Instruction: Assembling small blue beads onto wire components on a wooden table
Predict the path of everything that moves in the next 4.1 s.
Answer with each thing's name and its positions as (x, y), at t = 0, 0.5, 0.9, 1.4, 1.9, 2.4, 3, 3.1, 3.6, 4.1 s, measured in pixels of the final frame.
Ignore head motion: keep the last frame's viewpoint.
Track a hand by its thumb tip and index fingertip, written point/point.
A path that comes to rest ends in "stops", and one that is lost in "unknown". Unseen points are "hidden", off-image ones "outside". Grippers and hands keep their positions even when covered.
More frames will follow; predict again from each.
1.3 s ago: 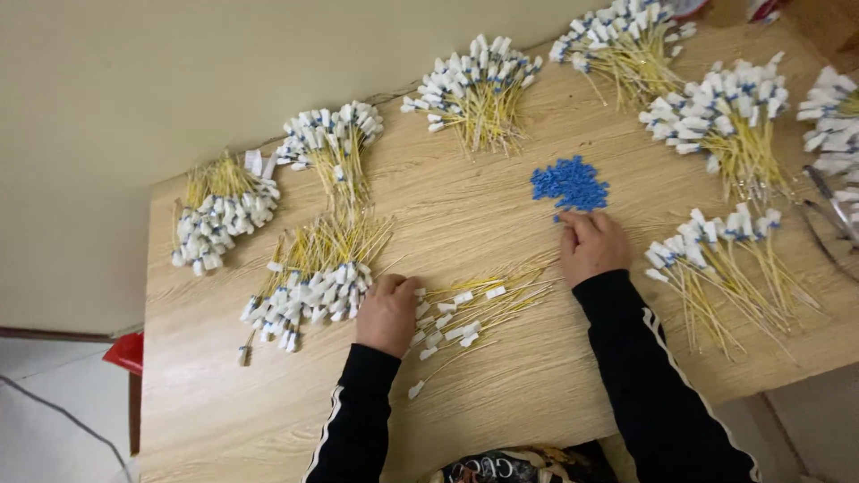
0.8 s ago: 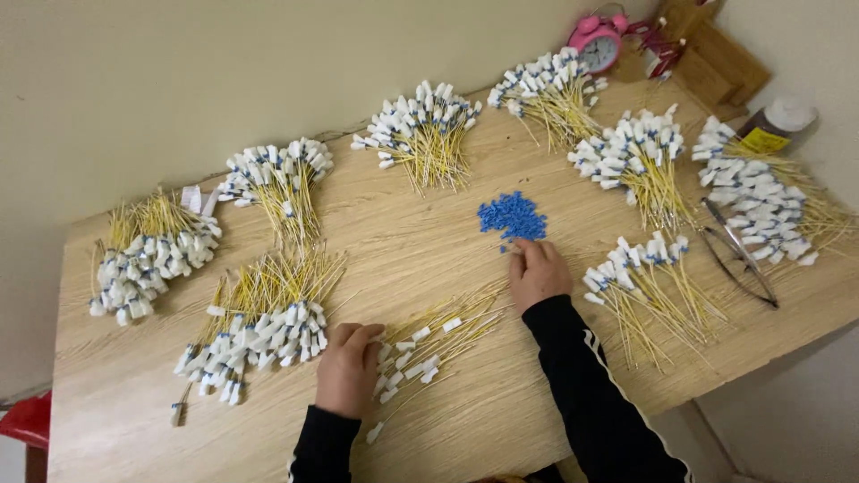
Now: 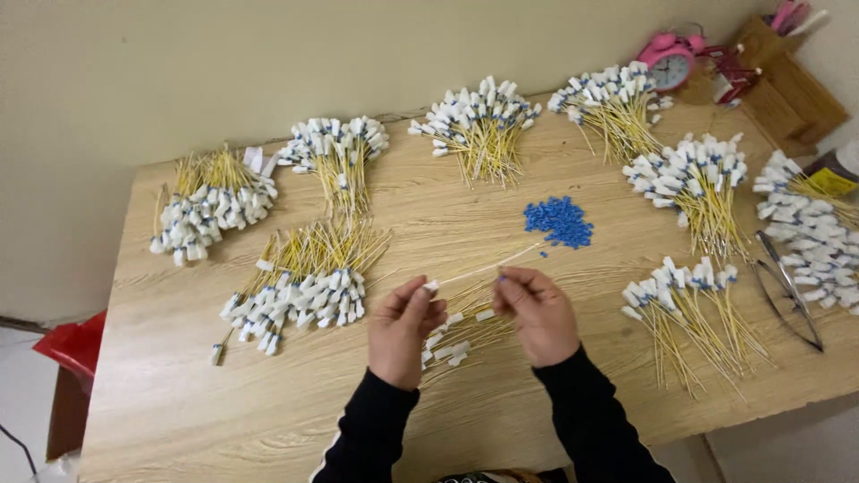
yellow wire with white connector: (478, 270) (487, 270) (480, 259) (463, 275) (446, 294) (321, 252) hidden hidden hidden hidden
yellow wire with white connector: hidden hidden hidden hidden hidden hidden hidden hidden (425, 244) (465, 247)
small blue bead: (501, 278) (467, 290) hidden hidden hidden hidden hidden hidden hidden hidden
left hand: (424, 292)/(425, 278) (443, 306)/(440, 289) (452, 315)/(443, 295) (450, 312)/(446, 301) (443, 305)/(441, 301) (323, 260)/(314, 251) (403, 327)/(409, 310) (406, 332)/(413, 314) (396, 286)/(394, 274) (444, 296)/(443, 283)
right hand: (505, 284)/(502, 274) (470, 294)/(463, 281) (464, 295)/(459, 286) (461, 299)/(451, 284) (453, 306)/(445, 287) (538, 254)/(551, 240) (547, 254)/(554, 245) (538, 254)/(546, 242) (520, 250)/(523, 252) (451, 280)/(449, 271)

